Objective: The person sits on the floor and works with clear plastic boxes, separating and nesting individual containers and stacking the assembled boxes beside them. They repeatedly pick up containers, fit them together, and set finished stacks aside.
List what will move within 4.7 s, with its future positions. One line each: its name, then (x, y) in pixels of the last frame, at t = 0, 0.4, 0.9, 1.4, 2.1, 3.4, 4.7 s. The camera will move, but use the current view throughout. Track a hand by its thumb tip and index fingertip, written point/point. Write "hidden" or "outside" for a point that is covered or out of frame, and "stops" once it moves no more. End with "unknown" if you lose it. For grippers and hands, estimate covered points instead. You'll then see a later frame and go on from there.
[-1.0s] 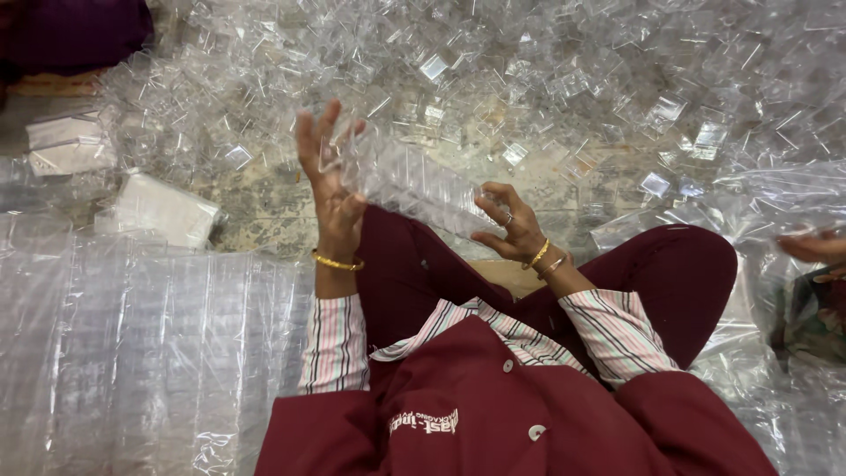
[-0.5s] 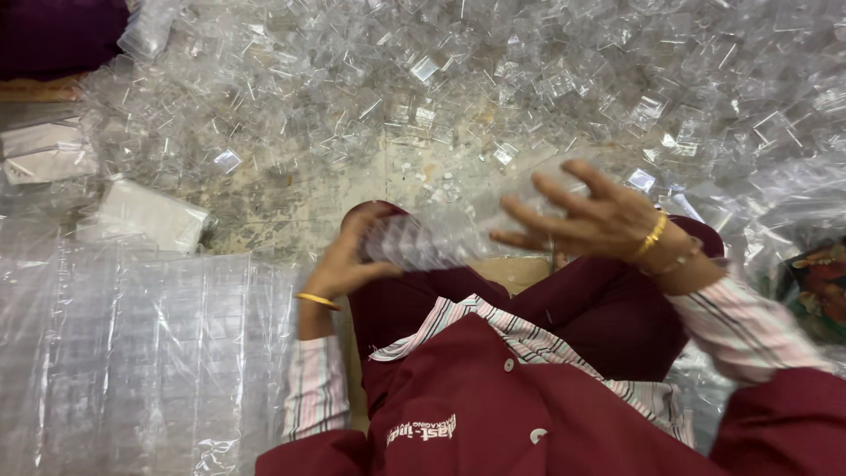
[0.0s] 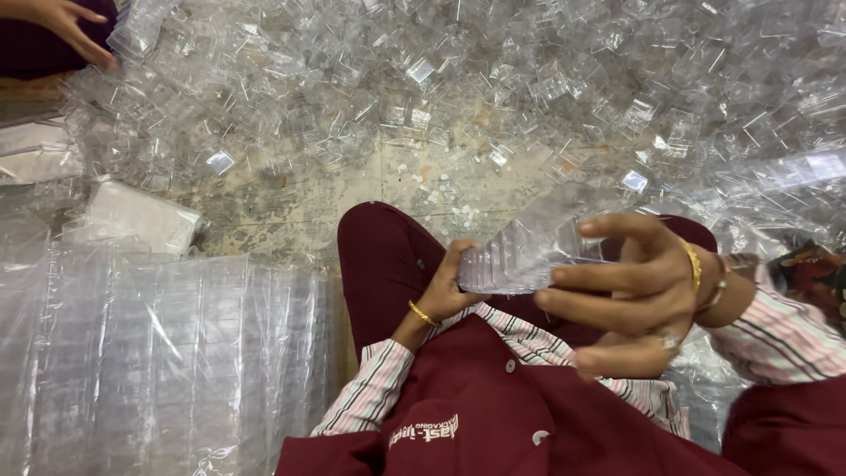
stack of clear plastic containers: (529, 251) (518, 240) (455, 264) (464, 267) (450, 264) (446, 255) (455, 277)
clear plastic sleeve bag: hidden hidden hidden hidden hidden (719, 242) (741, 257)
left hand: (489, 296)/(476, 247) (480, 288)/(459, 237) (447, 271)/(445, 247) (453, 274)/(441, 240) (439, 270)/(432, 243) (457, 292)/(438, 243) (440, 271)/(440, 246)
right hand: (576, 362)/(579, 343) (596, 117)/(601, 91) (629, 219)/(635, 186) (619, 215)/(617, 204) (702, 195)/(753, 171) (737, 249)/(751, 252) (785, 256)/(784, 268)

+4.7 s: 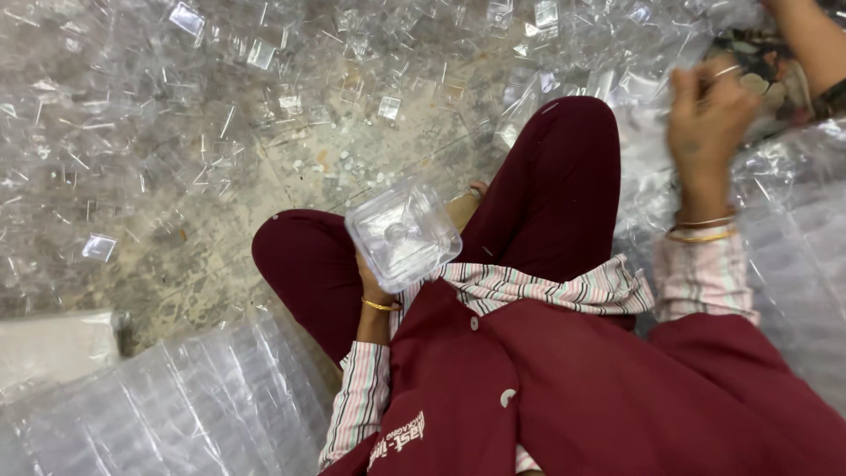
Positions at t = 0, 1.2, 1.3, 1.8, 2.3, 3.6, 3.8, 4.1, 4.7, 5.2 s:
stack of clear plastic containers: (403, 235) (348, 251) (355, 231) (345, 162) (349, 135) (386, 149) (394, 174) (388, 173) (410, 182) (439, 176)
clear plastic sleeve bag: (641, 99) (471, 97) (461, 86) (429, 70) outside (404, 103) (406, 126) (378, 167) (391, 161) (409, 160)
left hand: (386, 236)/(376, 213) (383, 261)/(364, 223) (376, 256)/(355, 218) (359, 225)/(322, 184) (342, 219)/(292, 184) (370, 240)/(357, 216) (385, 242)/(378, 224) (403, 263)/(400, 240) (405, 258)/(403, 228) (420, 251)/(422, 224)
right hand: (676, 82)/(679, 93) (482, 111)/(496, 97) (461, 141)/(457, 138) (452, 75)/(410, 39) (448, 46)/outside (393, 216)/(337, 188) (350, 255)/(290, 239) (367, 293)/(290, 276) (379, 257)/(320, 219) (390, 262)/(321, 226)

